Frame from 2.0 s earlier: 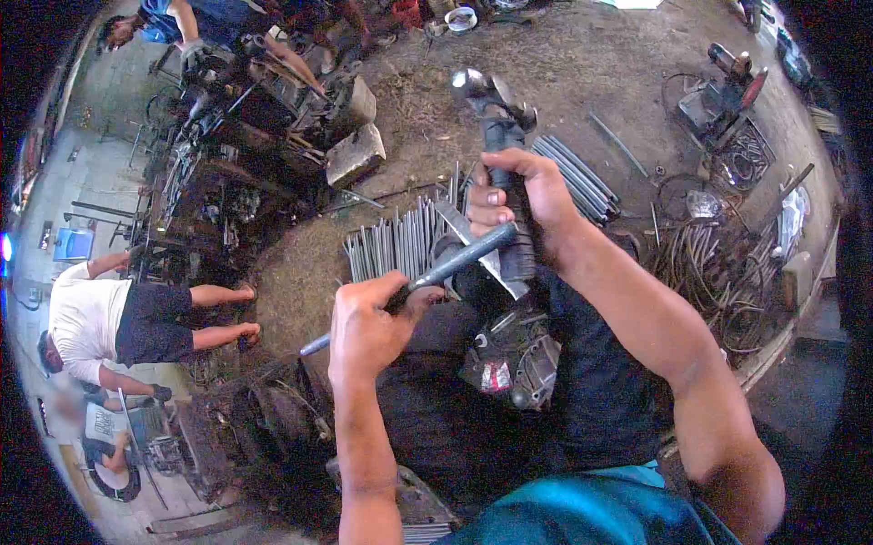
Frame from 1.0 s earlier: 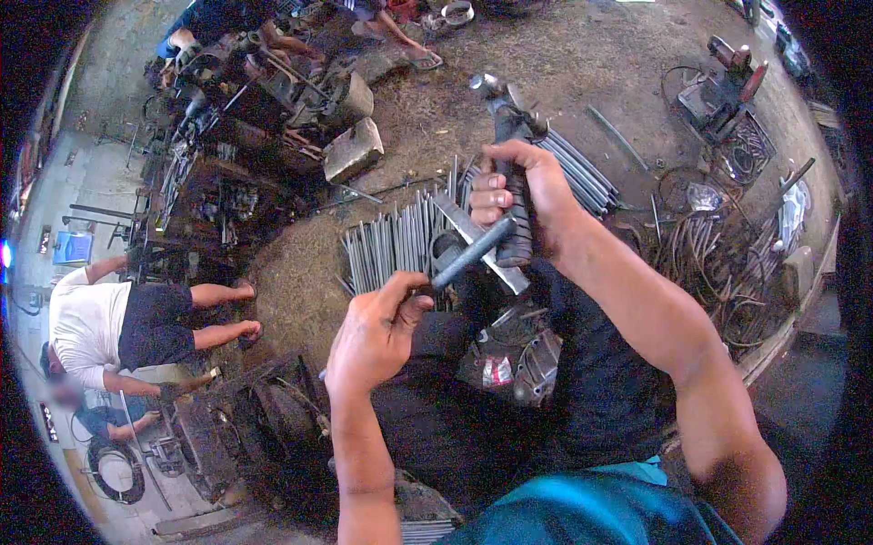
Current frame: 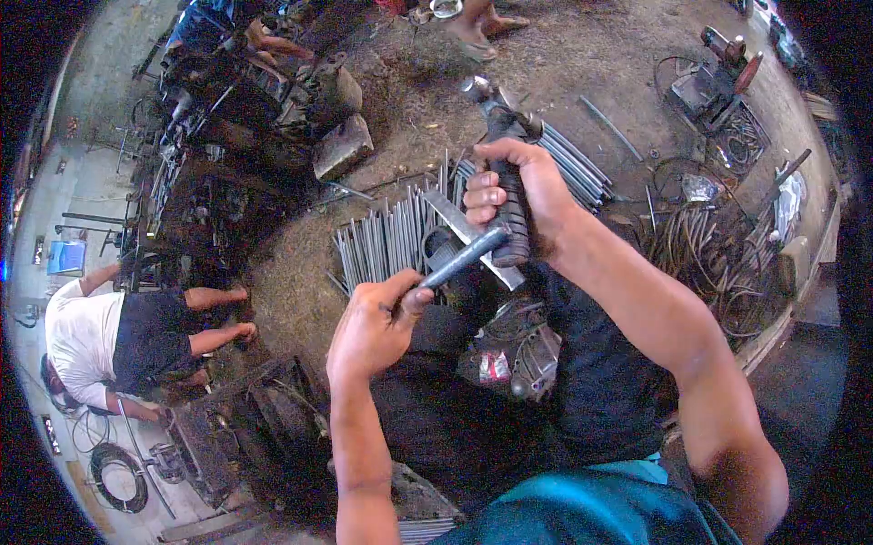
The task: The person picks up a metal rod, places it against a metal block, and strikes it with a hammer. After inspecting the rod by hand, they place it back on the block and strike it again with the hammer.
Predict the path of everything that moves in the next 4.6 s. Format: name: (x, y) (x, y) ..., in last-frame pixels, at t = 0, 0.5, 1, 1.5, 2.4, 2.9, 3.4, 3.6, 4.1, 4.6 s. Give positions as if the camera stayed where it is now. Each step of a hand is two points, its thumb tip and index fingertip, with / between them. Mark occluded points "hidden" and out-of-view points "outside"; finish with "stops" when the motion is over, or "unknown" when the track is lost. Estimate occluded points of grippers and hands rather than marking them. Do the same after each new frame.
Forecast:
ball-peen hammer with black wrapped handle: (502, 142) (501, 146) (504, 148) (510, 149) (499, 177) (507, 219) (503, 232) (502, 227) (495, 231) (497, 236)
grey metal rod: (420, 287) (412, 283) (399, 278) (391, 283) (397, 278) (405, 283) (412, 283) stops
left hand: (433, 289)/(419, 287) (431, 286)/(414, 292) (421, 282)/(399, 273) (418, 283)/(391, 271) (420, 263)/(403, 266) (433, 270)/(419, 274) (438, 263)/(427, 275) (438, 269)/(429, 279) (447, 268)/(431, 277) (449, 274)/(436, 280)
right hand: (481, 142)/(504, 172) (480, 152)/(501, 173) (484, 151)/(496, 169) (482, 156)/(493, 167) (484, 215)/(491, 218) (527, 251)/(537, 243) (523, 255)/(525, 243) (524, 250)/(530, 236) (524, 255)/(527, 235) (525, 257)/(529, 238)

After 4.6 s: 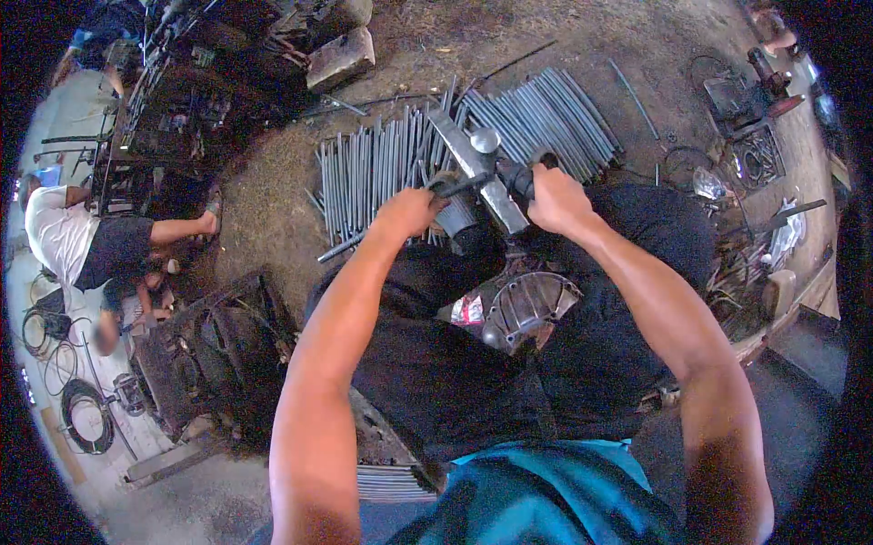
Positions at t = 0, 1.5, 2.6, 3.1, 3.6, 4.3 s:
right hand: (536, 202)/(543, 182) (540, 205)/(546, 184) (517, 185)/(533, 163) (526, 191)/(537, 172) (531, 196)/(538, 178) (521, 203)/(532, 182)

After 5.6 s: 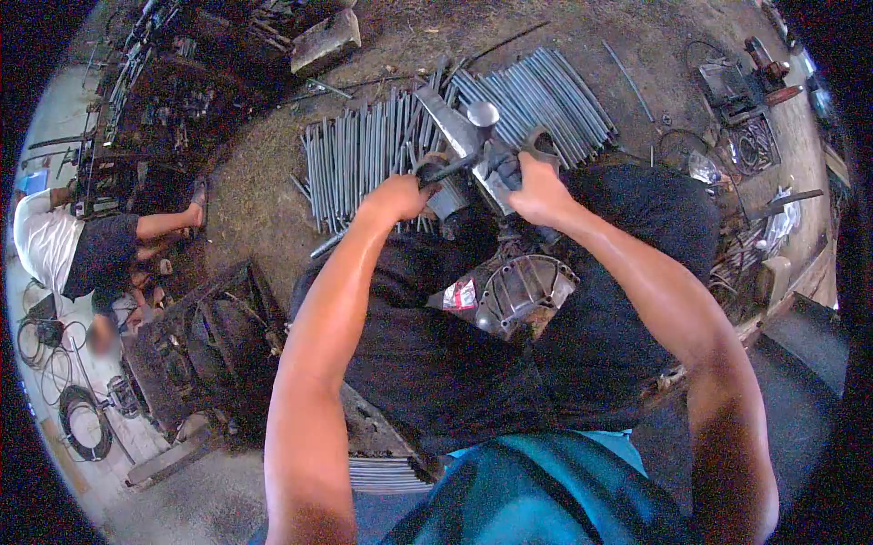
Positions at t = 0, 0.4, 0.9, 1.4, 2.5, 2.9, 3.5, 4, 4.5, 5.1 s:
ball-peen hammer with black wrapped handle: (502, 161) (498, 158) (499, 159) (500, 154) (503, 142) (505, 141) (505, 153) (507, 144) (522, 120) (507, 139)
left hand: (436, 191)/(414, 197) (430, 192)/(411, 196) (429, 190)/(412, 196) (428, 193)/(412, 198) (443, 176)/(414, 197) (441, 176)/(417, 191) (443, 176)/(413, 196) (442, 173)/(414, 194) (441, 175)/(416, 197) (440, 166)/(417, 190)
right hand: (512, 187)/(520, 162) (513, 189)/(521, 167) (512, 188)/(523, 163) (511, 188)/(520, 164) (510, 176)/(524, 153) (522, 173)/(532, 152) (520, 182)/(531, 157) (528, 177)/(535, 160) (501, 151)/(517, 113) (517, 175)/(528, 159)

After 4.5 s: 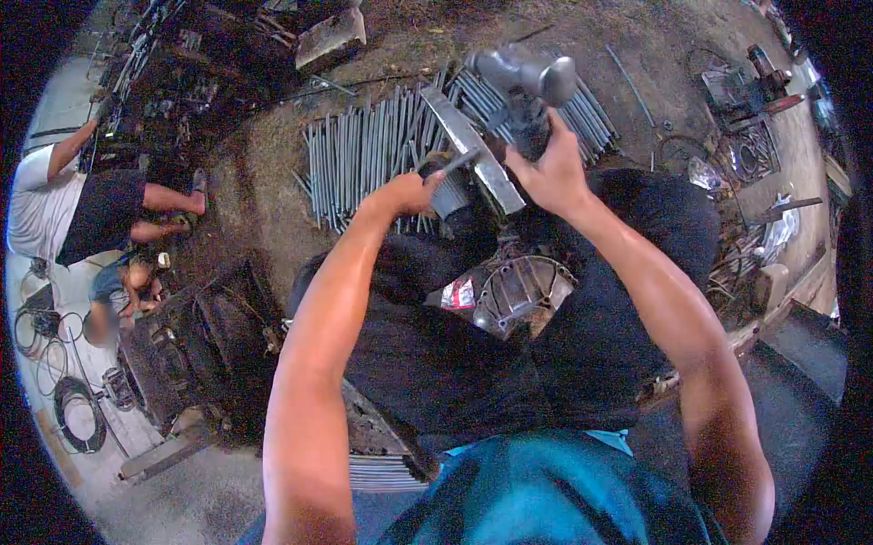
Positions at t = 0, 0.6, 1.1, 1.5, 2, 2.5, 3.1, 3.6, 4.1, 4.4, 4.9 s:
ball-peen hammer with black wrapped handle: (527, 120) (511, 139) (506, 147) (507, 137) (506, 153) (498, 159) (499, 163) (498, 163) (504, 156) stops
grey metal rod: (408, 192) (406, 186) (406, 188) (406, 188) (405, 188) (398, 128) (417, 113) (413, 112) (399, 107) (399, 110) (395, 94)
left hand: (444, 173)/(418, 194) (443, 164)/(419, 188) (443, 167)/(419, 190) (441, 165)/(418, 188) (440, 169)/(415, 192) (394, 87)/(400, 137) (385, 54)/(425, 127) (354, 53)/(406, 75) (290, 92)/(307, 91) (285, 102)/(308, 93) (292, 115)/(315, 105)
right hand: (505, 149)/(521, 113) (520, 174)/(531, 159) (504, 177)/(522, 156) (516, 174)/(524, 153) (516, 186)/(524, 168) stops

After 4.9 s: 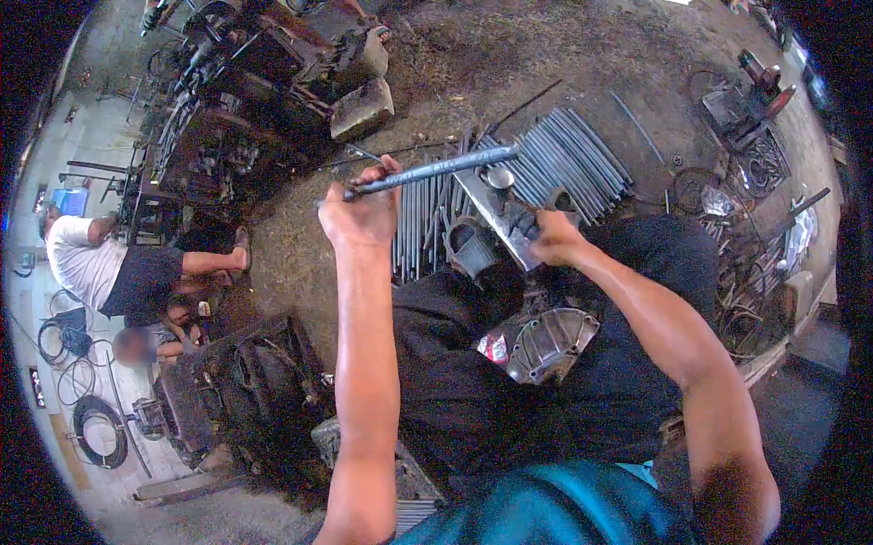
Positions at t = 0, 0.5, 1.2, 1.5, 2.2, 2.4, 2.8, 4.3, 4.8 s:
ball-peen hammer with black wrapped handle: (520, 217) (555, 218) (549, 230) (544, 231) (536, 224) (534, 222) (533, 211) (536, 197) (534, 203)
grey metal rod: (420, 173) (415, 196) (415, 197) (414, 202) (409, 205) (408, 199) (424, 187) (441, 188) (448, 191)
left hand: (336, 190)/(356, 183) (354, 165)/(365, 178) (390, 157)/(396, 171) (389, 161)/(396, 173) (384, 166)/(392, 176) (384, 160)/(393, 171) (403, 146)/(410, 160) (424, 145)/(433, 161) (436, 150)/(445, 167)
right hand: (532, 247)/(541, 229) (559, 246)/(565, 243) (544, 244)/(552, 236) (536, 235)/(542, 234) (540, 210)/(542, 210) (534, 204)/(533, 208) (530, 199)/(526, 200) (529, 202)/(536, 185) (526, 215)/(532, 190)

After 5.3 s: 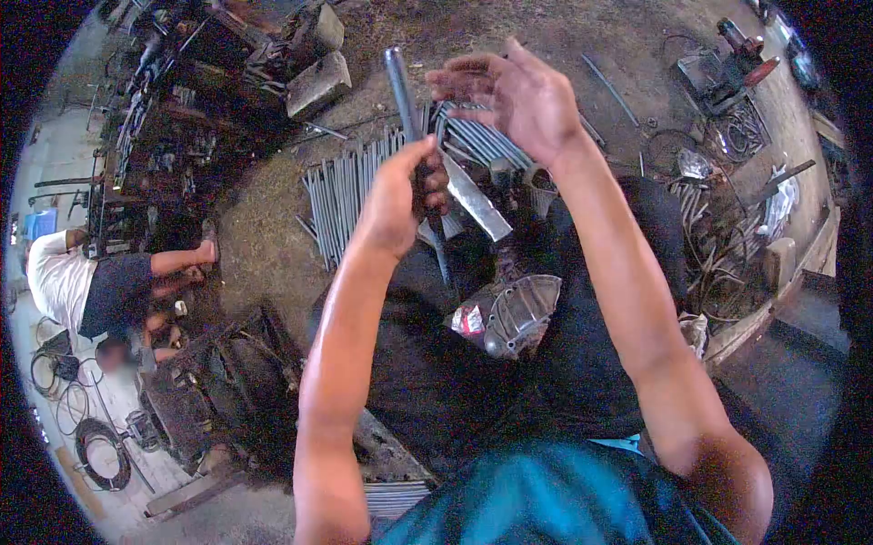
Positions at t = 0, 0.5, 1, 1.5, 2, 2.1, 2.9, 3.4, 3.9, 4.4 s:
grey metal rod: (420, 166) (490, 188) (498, 214) (495, 222) (495, 218) (490, 213) (474, 205) (482, 206) (453, 177) (397, 160)
left hand: (421, 137)/(431, 158) (496, 179)/(492, 222) (499, 202)/(496, 257) (511, 210)/(518, 246) (532, 226)/(513, 222) (529, 222)/(510, 220) (504, 184)/(485, 179) (507, 190)/(489, 181) (471, 148)/(454, 153) (251, 147)/(285, 145)
right hand: (513, 37)/(450, 66) outside unknown

